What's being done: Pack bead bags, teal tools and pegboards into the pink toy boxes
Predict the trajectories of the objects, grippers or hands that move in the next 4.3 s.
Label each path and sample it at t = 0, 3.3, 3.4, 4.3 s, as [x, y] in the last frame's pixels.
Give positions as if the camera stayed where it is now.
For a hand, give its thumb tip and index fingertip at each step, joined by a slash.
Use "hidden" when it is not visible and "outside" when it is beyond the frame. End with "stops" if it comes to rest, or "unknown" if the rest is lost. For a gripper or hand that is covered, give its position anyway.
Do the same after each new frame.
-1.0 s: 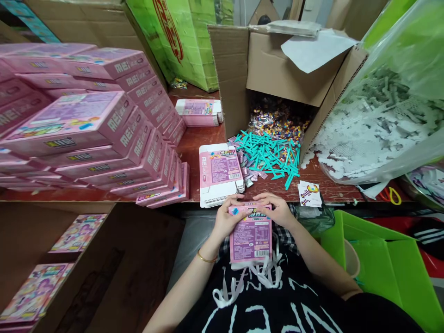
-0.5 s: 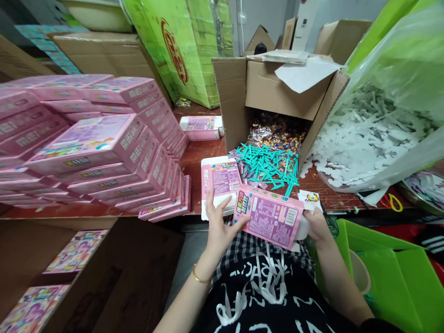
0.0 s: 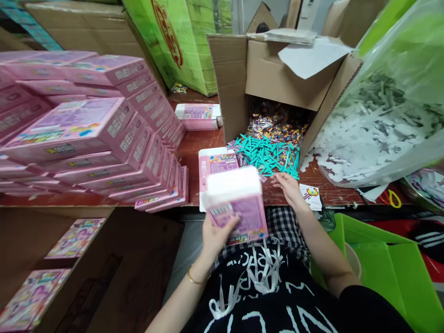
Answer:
pink toy box: [236, 211] [213, 175] stops
left hand: [238, 215]/[230, 205] [238, 197]/[238, 190] [244, 196]/[243, 188] unknown
right hand: [276, 177]/[273, 178] [294, 132]/[290, 127] [290, 139]/[287, 134] [317, 187]/[317, 191]

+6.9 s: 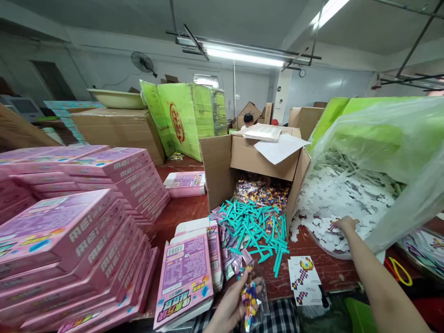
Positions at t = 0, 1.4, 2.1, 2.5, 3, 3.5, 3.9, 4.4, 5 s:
pink toy box: [185, 275] [185, 275] [185, 275] [185, 275] [185, 275] [185, 275] [179, 270] [188, 279] [204, 316]
bag of colorful beads: [251, 296] [262, 295] [235, 321] hidden hidden hidden [205, 271] [208, 281] [215, 303]
printed pattern card: [334, 225] [292, 272] [239, 290] [233, 273] [213, 274] [211, 276] [197, 262] [215, 252] [214, 332]
white pegboard: hidden [291, 304] [242, 330] [243, 308] [218, 316] [209, 313] [204, 296] [199, 279] [206, 330]
teal plastic tool: hidden hidden [264, 243] [243, 263] [223, 308] [219, 283] [201, 272] [216, 261] outside
left hand: [252, 271]/[256, 275] [260, 279]/[260, 272] [242, 299]/[244, 286] [239, 283]/[239, 268] [219, 285]/[223, 265] [217, 291]/[219, 264] [181, 282]/[166, 266] [178, 274]/[170, 265] outside
right hand: [329, 221]/[339, 216] [295, 267]/[298, 259] [262, 244]/[260, 240] [249, 299]/[234, 287] [219, 275]/[230, 248] [214, 268]/[224, 243] [198, 266]/[208, 243] [215, 250]/[224, 240] outside/[224, 293]

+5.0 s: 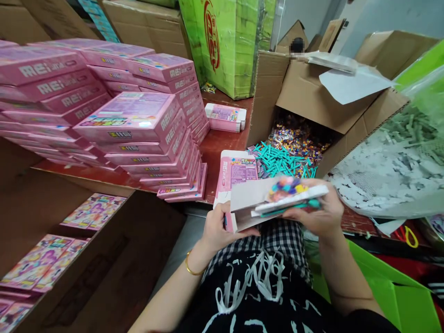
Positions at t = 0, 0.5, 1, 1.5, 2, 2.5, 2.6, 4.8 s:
pink toy box: [251, 205] [258, 234] [254, 239] [261, 252] [253, 263] [254, 262] [253, 263] [112, 99]
stack of pink toy boxes: [149, 153] [149, 153] [149, 153] [149, 153] [149, 153] [149, 153] [149, 153] [155, 164]
bag of colorful beads: [288, 189] [257, 241] [256, 218] hidden hidden hidden hidden hidden
white pegboard: [281, 202] [265, 252] hidden hidden hidden hidden hidden hidden
left hand: [256, 233]/[237, 210] [257, 259]/[239, 233] [259, 245]/[241, 222] [251, 229]/[246, 219] [247, 224]/[239, 213] [249, 228]/[248, 228] [249, 231]/[247, 230] [132, 199]/[144, 194]
right hand: [283, 210]/[297, 184] [277, 250]/[272, 229] [263, 235]/[263, 218] [277, 227]/[280, 216] [269, 223]/[276, 213] [270, 226]/[265, 223] [269, 232]/[264, 226] [40, 95]/[57, 90]

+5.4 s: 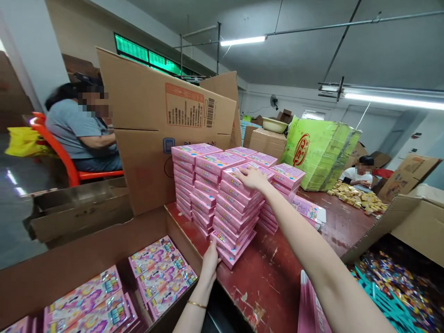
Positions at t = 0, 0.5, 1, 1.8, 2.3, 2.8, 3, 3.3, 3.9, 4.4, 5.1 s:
pink toy box: [246, 177] [245, 174] [239, 173] [239, 168] [239, 168] [239, 168] [239, 168] [239, 168] hidden hidden hidden
stack of pink toy boxes: [237, 215] [237, 209] [228, 207] [222, 206] stops
left hand: [214, 236]/[220, 238] [243, 256]/[214, 243] [236, 252]/[210, 241] [289, 304]/[274, 273] outside unknown
right hand: [232, 173]/[236, 170] [269, 214]/[267, 213] [259, 210]/[252, 211] [326, 261]/[329, 266] [433, 326]/outside outside outside outside outside unknown

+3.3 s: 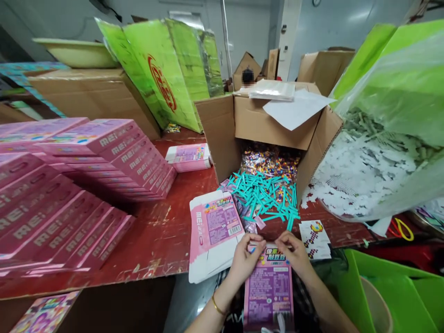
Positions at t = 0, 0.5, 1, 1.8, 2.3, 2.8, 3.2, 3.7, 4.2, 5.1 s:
pink toy box: [268, 287] [271, 288] [278, 300] [259, 262] [218, 236] [222, 232] stops
bag of colorful beads: hidden hidden hidden hidden [284, 167] [290, 254] [278, 258] [282, 250] [278, 250] [288, 262]
printed pattern card: [314, 232] [314, 232] [314, 232] [314, 232] [314, 232] [314, 232] [317, 225] [320, 185] [318, 190] [276, 240]
white pegboard: hidden hidden hidden hidden hidden hidden hidden hidden [313, 194] [288, 269]
left hand: [263, 243]/[260, 239] [267, 246]/[259, 244] [256, 278]/[256, 255] [260, 264]/[247, 246] [216, 239]/[191, 224] [289, 267]/[287, 249] [281, 264]/[280, 264] [285, 258]/[284, 251] [280, 255]/[279, 250] [282, 248]/[280, 240]
right hand: [277, 243]/[277, 247] [286, 255]/[282, 240] [307, 283]/[296, 292] [270, 216]/[265, 216] [276, 162]/[276, 161] [303, 230]/[305, 228] [319, 225]/[329, 232] [322, 187]/[327, 189] [312, 189]/[324, 189] [285, 229]/[286, 223]

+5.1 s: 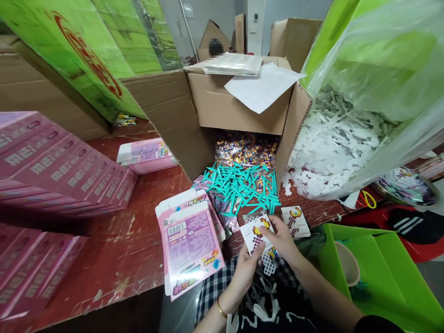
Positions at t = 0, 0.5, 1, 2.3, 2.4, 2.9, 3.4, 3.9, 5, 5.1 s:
pink toy box: [190, 245] [190, 245] [190, 245] [201, 283] [204, 257] [222, 284] [224, 294] [229, 297] [96, 278] [87, 274]
bag of colorful beads: [268, 254] [260, 265] [261, 259] [230, 233] [208, 231] hidden hidden hidden hidden hidden
printed pattern card: [257, 234] [253, 242] [250, 238] [230, 257] [204, 243] hidden hidden hidden hidden hidden
white pegboard: [268, 262] [260, 277] [258, 268] [227, 259] [204, 251] hidden hidden hidden hidden hidden
teal plastic tool: hidden [250, 172] [256, 218] [267, 215] [233, 225] hidden hidden hidden hidden hidden
left hand: [261, 243]/[260, 233] [258, 249]/[258, 242] [255, 247]/[250, 234] [200, 293]/[184, 280] [210, 286]/[184, 270] [221, 268]/[205, 264] [206, 268]/[203, 265] [211, 259]/[215, 259] [131, 268]/[115, 256] [120, 268]/[112, 254]
right hand: [263, 223]/[264, 215] [243, 171]/[246, 168] [254, 225]/[250, 213] [243, 235]/[249, 206] [232, 237]/[236, 211] [217, 256]/[223, 253] [234, 260]/[233, 250] [234, 248]/[230, 246] unknown

